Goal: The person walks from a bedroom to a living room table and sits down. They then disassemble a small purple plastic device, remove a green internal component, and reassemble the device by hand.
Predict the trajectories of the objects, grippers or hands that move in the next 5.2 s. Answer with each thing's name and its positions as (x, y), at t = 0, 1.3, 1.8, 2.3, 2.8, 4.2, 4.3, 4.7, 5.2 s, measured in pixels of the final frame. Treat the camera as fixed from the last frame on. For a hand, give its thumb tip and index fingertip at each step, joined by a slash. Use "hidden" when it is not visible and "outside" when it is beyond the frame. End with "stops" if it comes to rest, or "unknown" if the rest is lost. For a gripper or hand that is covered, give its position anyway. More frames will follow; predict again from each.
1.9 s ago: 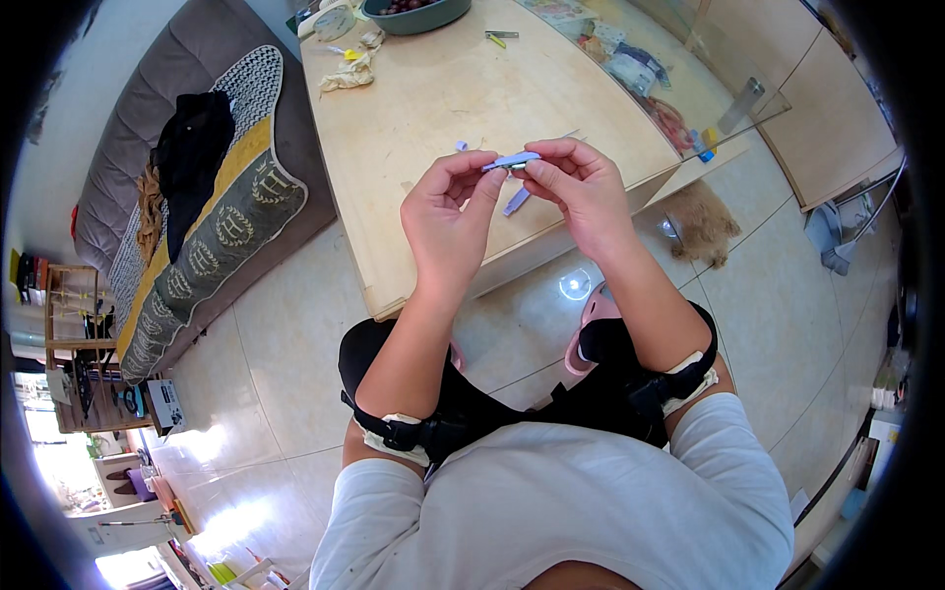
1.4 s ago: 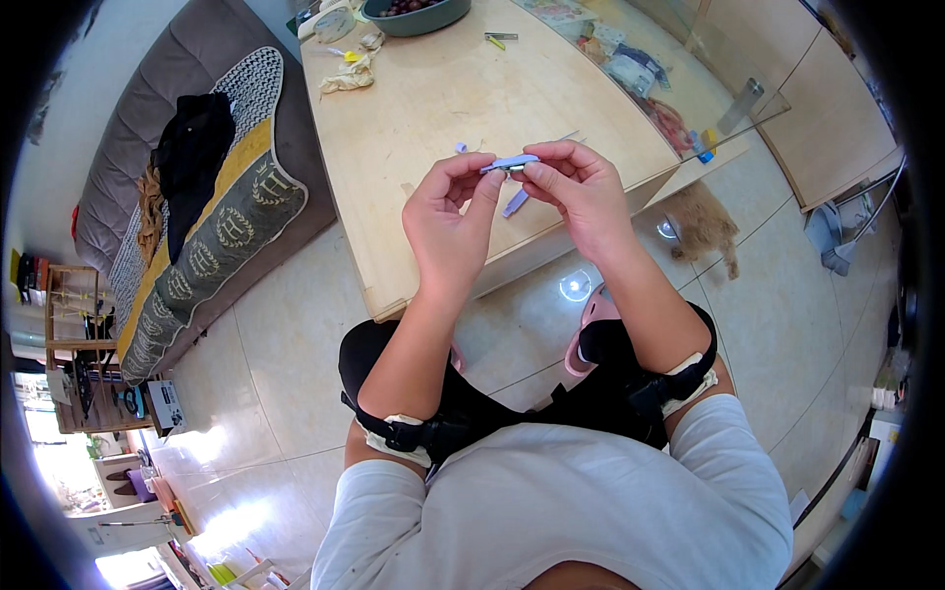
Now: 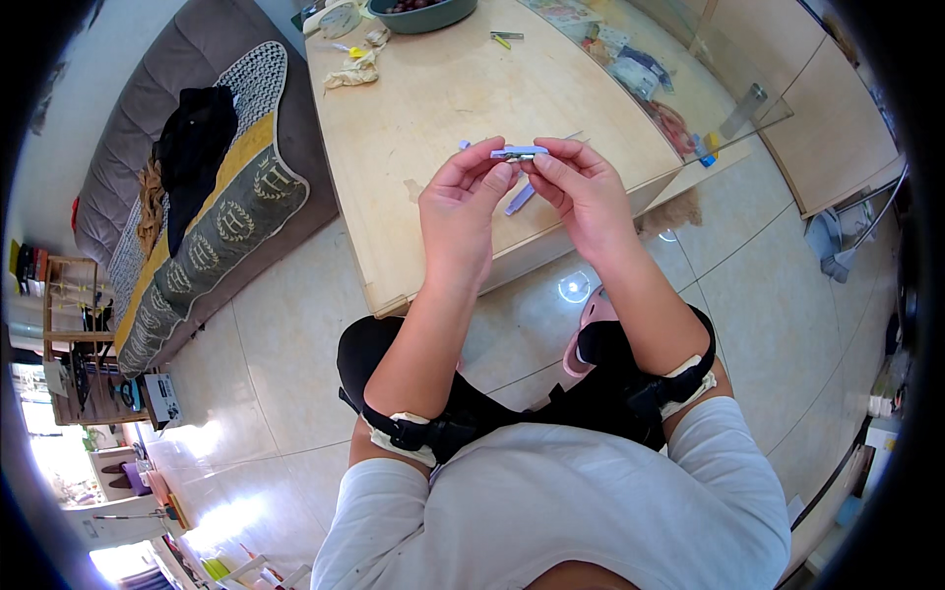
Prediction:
purple casing half with green circuit board: (518, 153) (521, 169) (521, 170) (501, 168) (505, 177) (511, 184) stops
left hand: (504, 166)/(496, 140) (519, 182)/(505, 162) (518, 183)/(505, 164) (504, 168)/(493, 158) (504, 180)/(502, 176) (504, 191)/(501, 178) (505, 192)/(501, 179) (505, 192)/(503, 179) (497, 190)/(494, 182)
right hand: (544, 157)/(538, 142) (540, 165)/(532, 146) (539, 167)/(529, 146) (534, 174)/(528, 161) (530, 185)/(526, 169) (529, 185)/(525, 174) (529, 186)/(526, 175) (530, 190)/(525, 176) (523, 193)/(516, 167)

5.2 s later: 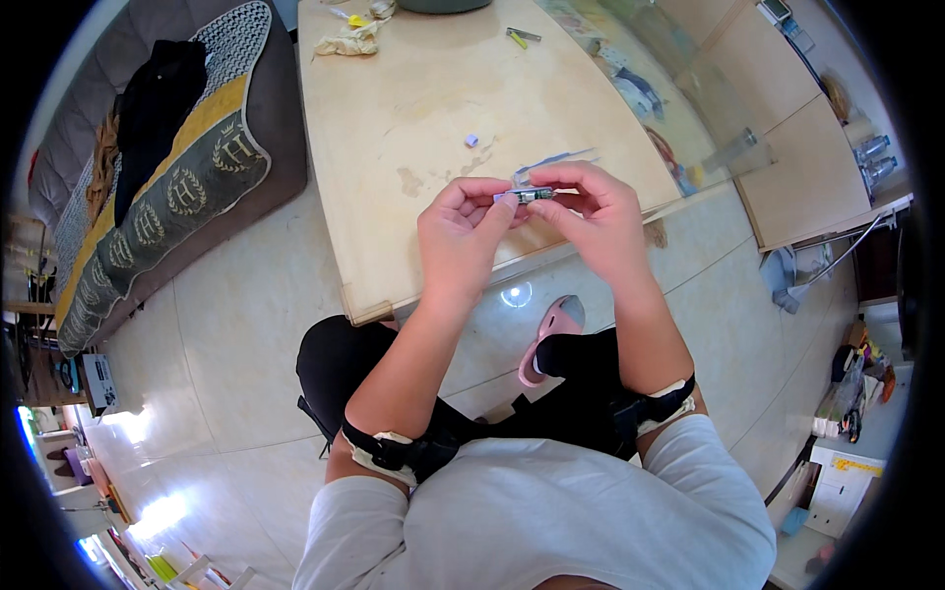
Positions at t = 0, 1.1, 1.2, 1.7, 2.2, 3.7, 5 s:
left hand: (510, 196)/(506, 186) (509, 219)/(518, 213) (511, 217)/(521, 212) (524, 213)/(524, 202) (517, 208)/(505, 193) (520, 205)/(513, 184) (517, 200)/(511, 182)
right hand: (539, 204)/(537, 175) (543, 199)/(527, 173) (542, 197)/(527, 170) (544, 193)/(546, 160) (534, 198)/(534, 168) (533, 194)/(531, 175) (538, 184)/(529, 168)

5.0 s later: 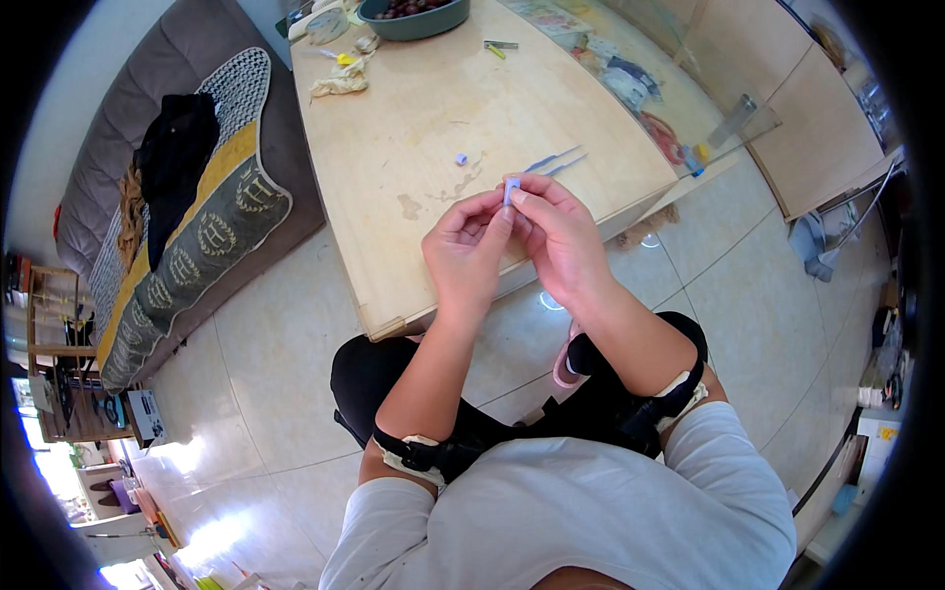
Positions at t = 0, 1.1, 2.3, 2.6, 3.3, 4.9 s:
purple casing half with green circuit board: (511, 195) (508, 184) (488, 212) (481, 203) (491, 187) (512, 193)
purple plastic casing cover: hidden (521, 213) (523, 180) (527, 199) (536, 182) (509, 187)
left hand: (507, 210)/(500, 193) (515, 203)/(502, 181) (491, 232)/(480, 208) (486, 227)/(475, 202) (494, 199)/(495, 183) (528, 201)/(527, 186)
right hand: (521, 192)/(513, 178) (542, 187)/(529, 168) (551, 183)/(541, 171) (544, 200)/(545, 187) (536, 192)/(535, 176) (522, 196)/(518, 177)

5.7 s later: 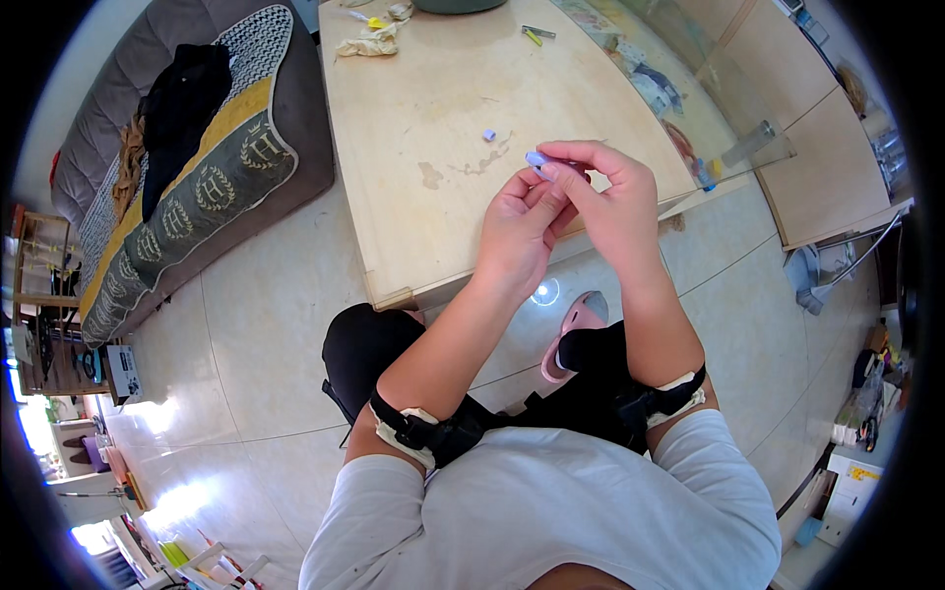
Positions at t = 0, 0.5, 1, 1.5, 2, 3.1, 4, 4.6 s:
purple casing half with green circuit board: (542, 170) (542, 169) (537, 170) (522, 157) (524, 154) (528, 156) (531, 158) (530, 172)
purple plastic casing cover: (540, 162) (541, 163) (535, 165) (523, 153) (525, 150) (529, 151) (531, 153) (531, 169)
left hand: (560, 180)/(562, 171) (560, 181)/(561, 169) (553, 179)/(556, 167) (525, 163)/(527, 151) (526, 164)/(529, 143) (498, 162)/(490, 141) (500, 168)/(495, 147) (522, 178)/(525, 158)
right hand: (556, 170)/(550, 153) (557, 170)/(551, 153) (555, 173)/(548, 155) (555, 180)/(560, 133) (554, 166)/(556, 130) (554, 167)/(560, 128) (555, 166)/(556, 133) (547, 173)/(545, 157)

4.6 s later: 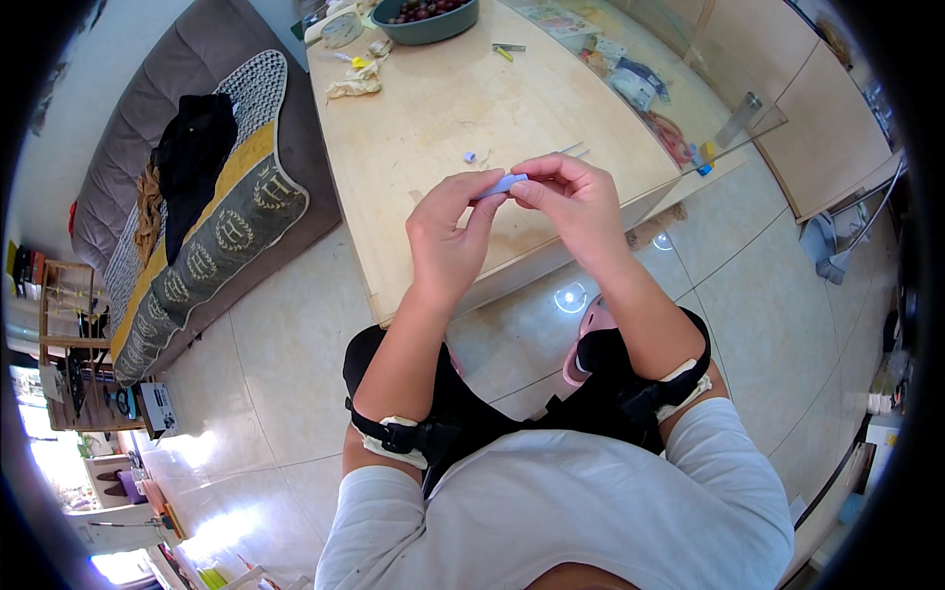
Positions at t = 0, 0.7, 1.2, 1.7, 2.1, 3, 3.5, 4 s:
purple casing half with green circuit board: (502, 187) (452, 173) (416, 180) (425, 189) (441, 186) (483, 188) (482, 192) (479, 195)
purple plastic casing cover: (502, 184) (450, 172) (413, 179) (424, 186) (439, 185) (481, 185) stops
purple tweezers with clear tips: hidden (541, 166) (528, 173) (523, 173) (511, 203) (522, 219) (523, 230) (517, 232)
left hand: (496, 194)/(495, 175) (455, 181)/(455, 166) (414, 187)/(417, 173) (424, 195)/(428, 180) (434, 194)/(443, 181) (480, 207)/(462, 175) (476, 208)/(466, 184) (471, 206)/(466, 184)
right hand: (517, 186)/(515, 171) (555, 174)/(558, 131) (535, 182)/(528, 164) (542, 143)/(536, 124) (521, 161)/(507, 155) (498, 186)/(498, 175) (498, 187)/(495, 179) (488, 202)/(496, 187)

